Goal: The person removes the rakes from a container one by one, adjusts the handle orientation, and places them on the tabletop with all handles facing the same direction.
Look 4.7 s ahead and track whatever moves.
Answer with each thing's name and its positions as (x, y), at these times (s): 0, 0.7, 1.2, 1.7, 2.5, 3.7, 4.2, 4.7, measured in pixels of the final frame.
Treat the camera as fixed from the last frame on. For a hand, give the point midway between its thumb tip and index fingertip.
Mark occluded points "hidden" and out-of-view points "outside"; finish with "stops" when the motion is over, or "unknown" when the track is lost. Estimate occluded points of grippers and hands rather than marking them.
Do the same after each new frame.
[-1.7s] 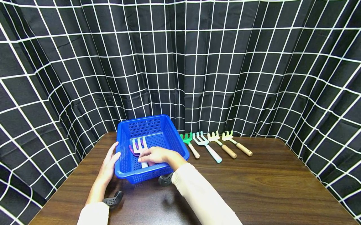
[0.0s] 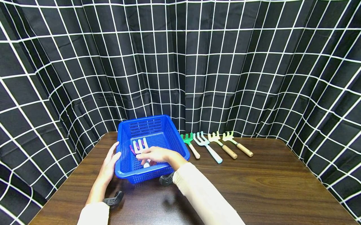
light blue hand rake: (144, 157) (148, 151) (149, 144) (150, 142) (155, 144) (187, 132) (205, 132) (221, 136)
right hand: (142, 161) (148, 153) (155, 143) (160, 138) (173, 136) (207, 131) (226, 133) (241, 137)

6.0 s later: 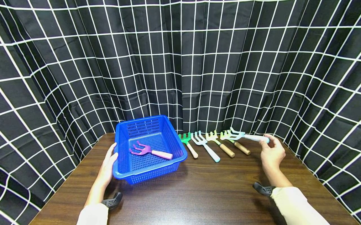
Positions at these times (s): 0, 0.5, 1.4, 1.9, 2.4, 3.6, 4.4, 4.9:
light blue hand rake: (248, 137) (254, 139) (259, 141) (260, 144) (257, 145) stops
right hand: (268, 138) (276, 140) (283, 145) (284, 151) (280, 156) (280, 157) (281, 156) (274, 150)

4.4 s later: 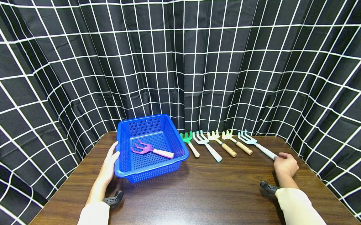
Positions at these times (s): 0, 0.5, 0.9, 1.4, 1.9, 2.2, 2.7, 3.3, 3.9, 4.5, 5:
right hand: (284, 157) (276, 150) (264, 144) (244, 137) (222, 133) (207, 132) (188, 132) (168, 140) (162, 145) (157, 153) (157, 157)

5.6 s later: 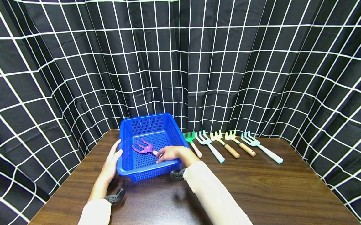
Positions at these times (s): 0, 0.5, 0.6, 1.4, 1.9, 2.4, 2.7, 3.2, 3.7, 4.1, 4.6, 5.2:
purple hand rake with pink handle: (153, 152) (152, 149) (151, 148) (151, 143) (152, 142) (157, 141) (159, 138) (169, 135) (181, 133) (188, 134) (204, 131) (226, 136)
right hand: (160, 161) (159, 155) (159, 154) (161, 141) (166, 136) (168, 131) (172, 128) (184, 127) (198, 125) (209, 128) (228, 130) (252, 136)

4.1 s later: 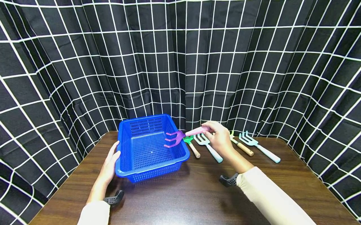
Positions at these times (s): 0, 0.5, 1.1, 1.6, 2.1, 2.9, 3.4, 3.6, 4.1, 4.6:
purple hand rake with pink handle: (186, 134) (201, 132) (224, 136) (242, 137) (255, 138) (275, 143) (283, 148) (284, 150) (285, 152) (284, 154)
right hand: (206, 129) (225, 130) (249, 136) (267, 138) (281, 141) (303, 149) (312, 155) (313, 156) (315, 160) (316, 165)

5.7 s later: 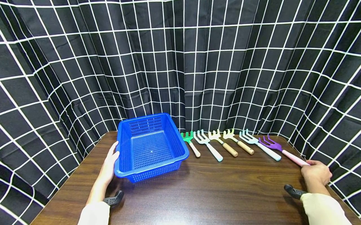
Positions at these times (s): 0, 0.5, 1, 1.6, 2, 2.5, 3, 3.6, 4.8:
right hand: (312, 165) (312, 167) (314, 167) (314, 163) (304, 158) (279, 154) (259, 151) (250, 150) (238, 152)

